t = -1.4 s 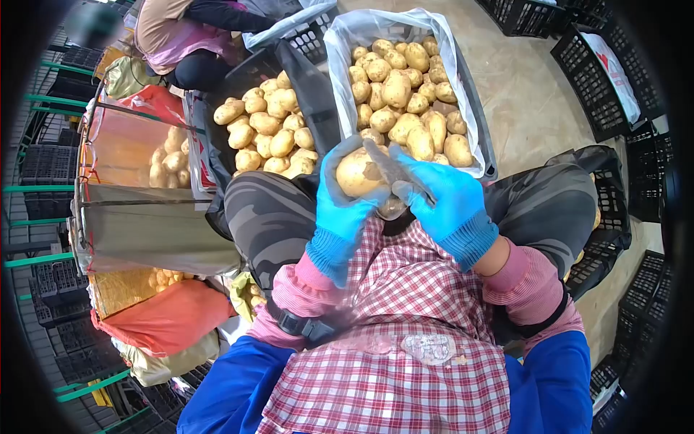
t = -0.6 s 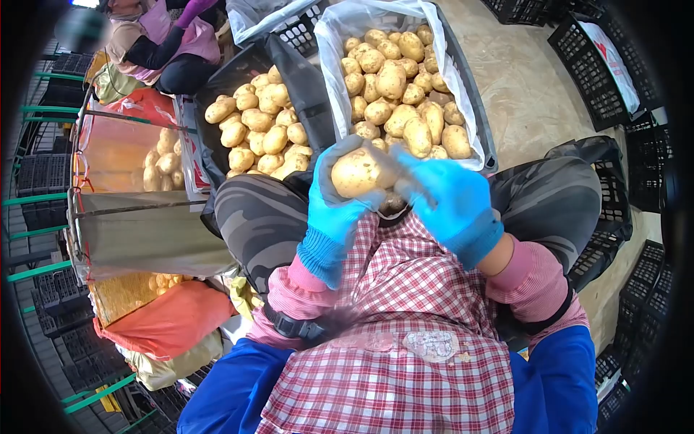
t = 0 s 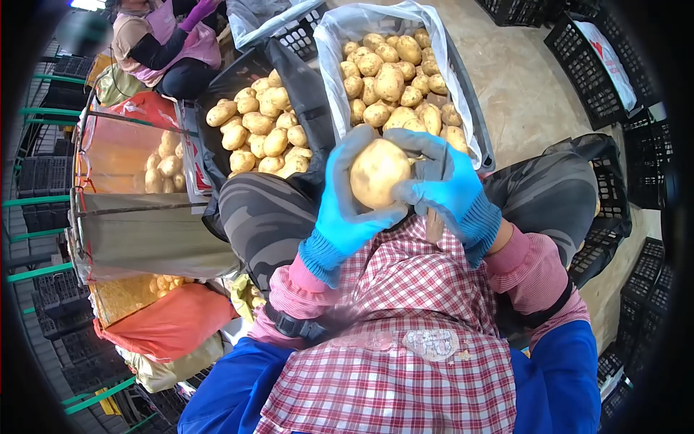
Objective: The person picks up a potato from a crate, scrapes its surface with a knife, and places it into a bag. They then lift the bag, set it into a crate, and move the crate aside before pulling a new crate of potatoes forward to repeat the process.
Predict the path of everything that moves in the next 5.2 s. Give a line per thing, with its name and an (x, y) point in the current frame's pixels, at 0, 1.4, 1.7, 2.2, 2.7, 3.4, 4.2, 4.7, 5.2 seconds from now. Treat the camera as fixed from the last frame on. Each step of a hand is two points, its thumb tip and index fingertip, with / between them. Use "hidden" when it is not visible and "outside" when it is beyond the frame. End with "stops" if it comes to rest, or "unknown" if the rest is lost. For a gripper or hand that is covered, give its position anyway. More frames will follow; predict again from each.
knife with wooden handle: (432, 195) (414, 180) (410, 186) (399, 192) (433, 164) (416, 180) (435, 190) (433, 195) (431, 199)
smooth oval yellow potato: (380, 174) (370, 181) (367, 182) (371, 182) (382, 190) (376, 191) (378, 197) (370, 188) (359, 192)
left hand: (408, 213)/(369, 139) (398, 205)/(364, 147) (391, 200)/(358, 144) (392, 199)/(361, 147) (402, 226)/(380, 157) (394, 222)/(371, 157) (395, 235)/(380, 164) (380, 220)/(361, 154) (347, 172)/(365, 158)
right hand: (403, 168)/(392, 140) (419, 175)/(398, 137) (411, 184)/(394, 138) (406, 191)/(393, 146) (402, 164)/(404, 157) (382, 197)/(387, 159) (406, 194)/(393, 170) (408, 191)/(385, 161) (390, 191)/(387, 169)

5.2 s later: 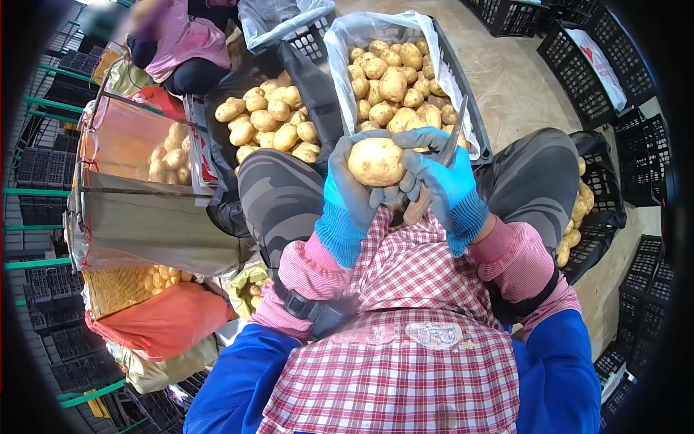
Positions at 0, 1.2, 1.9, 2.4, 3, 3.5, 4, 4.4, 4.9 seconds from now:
knife with wooden handle: (442, 165) (517, 172) (521, 185) (460, 189) (437, 146) (515, 91) (487, 81) (427, 124) (396, 142)
smooth oval yellow potato: (376, 162) (497, 128) (529, 128) (218, 204) (33, 169) hidden hidden hidden hidden
large oblong potato with dirt patches: (394, 85) (394, 85) (394, 85) (394, 85) (387, 77) (382, 71) (399, 76) (380, 144) (357, 155)
left hand: (366, 144)/(381, 135) (504, 153)/(482, 95) (522, 145)/(518, 102) (206, 202)/(205, 188) (32, 164)/(32, 152) (410, 90)/(385, 64) (371, 48)/(410, 51) (350, 125)/(375, 102) (335, 138)/(352, 116)
right hand: (407, 156)/(401, 141) (520, 142)/(491, 112) (537, 140)/(510, 130) (456, 145)/(429, 138) (416, 83)/(395, 80) (513, 56)/(496, 47) (466, 82)/(463, 61) (418, 125)/(410, 102) (393, 141)/(378, 114)

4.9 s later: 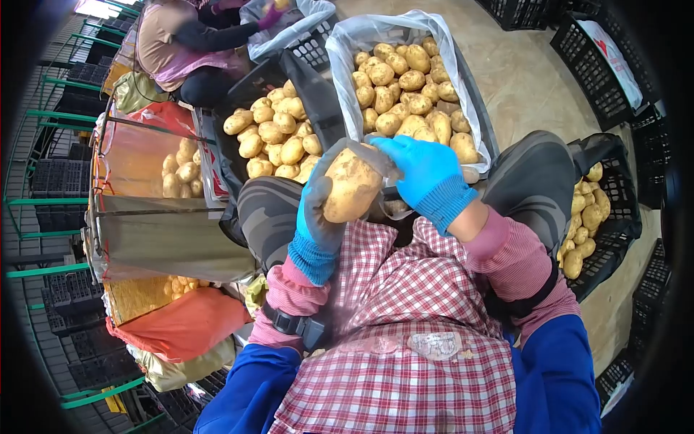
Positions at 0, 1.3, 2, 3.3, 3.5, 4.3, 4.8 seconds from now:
knife with wooden handle: (393, 169) (398, 183) (404, 177) (402, 176) (396, 186) (434, 180) (423, 187)
large oblong potato with dirt patches: (352, 183) (370, 182) (367, 183) (370, 174) (368, 177) (376, 175) (372, 179)
left hand: (321, 178)/(346, 144) (391, 203)/(356, 153) (381, 198)/(355, 157) (397, 195)/(346, 155) (396, 198)/(346, 157) (394, 210)/(353, 150) (355, 183)/(337, 156)
right hand: (389, 168)/(373, 140) (406, 180)/(394, 142) (403, 178)/(396, 141) (404, 177)/(400, 140) (403, 191)/(392, 147) (404, 191)/(387, 143) (386, 206)/(380, 157)

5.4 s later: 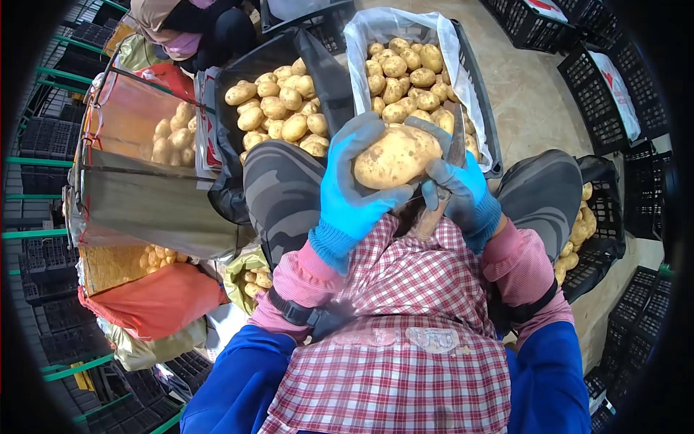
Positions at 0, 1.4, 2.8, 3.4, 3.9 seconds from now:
knife with wooden handle: (448, 176) (437, 181) (447, 187) (476, 121) (436, 145)
large oblong potato with dirt patches: (397, 157) (401, 161) (313, 145) (282, 64) (282, 64)
left hand: (413, 198)/(373, 127) (408, 173)/(381, 129) (292, 137)/(302, 130) (404, 123)/(402, 101) (399, 129)/(392, 101)
right hand: (435, 161)/(413, 129) (437, 143)/(411, 134) (430, 162)/(419, 158) (462, 102)/(453, 103) (436, 148)/(433, 111)

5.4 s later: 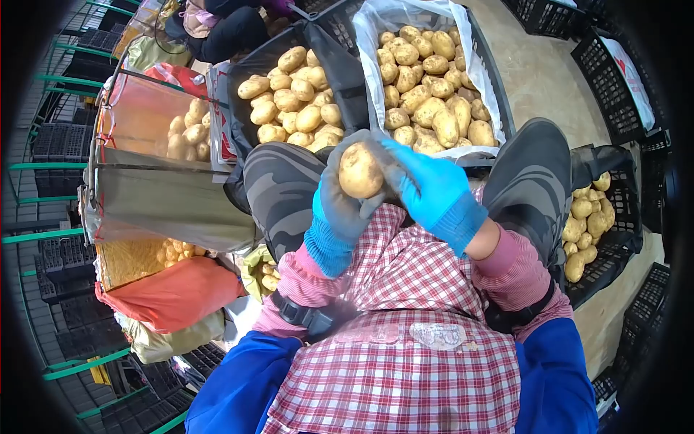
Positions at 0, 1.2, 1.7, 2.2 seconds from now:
knife with wooden handle: (395, 171) (411, 157) stops
small round yellow potato: (361, 170) (377, 160) stops
left hand: (380, 175)/(358, 135) (346, 140)/(395, 142) (363, 153)/(379, 138) (343, 144)/(385, 145)
right hand: (388, 174)/(380, 137) (413, 162)/(408, 133) (413, 165)/(408, 135) (409, 163)/(406, 139)

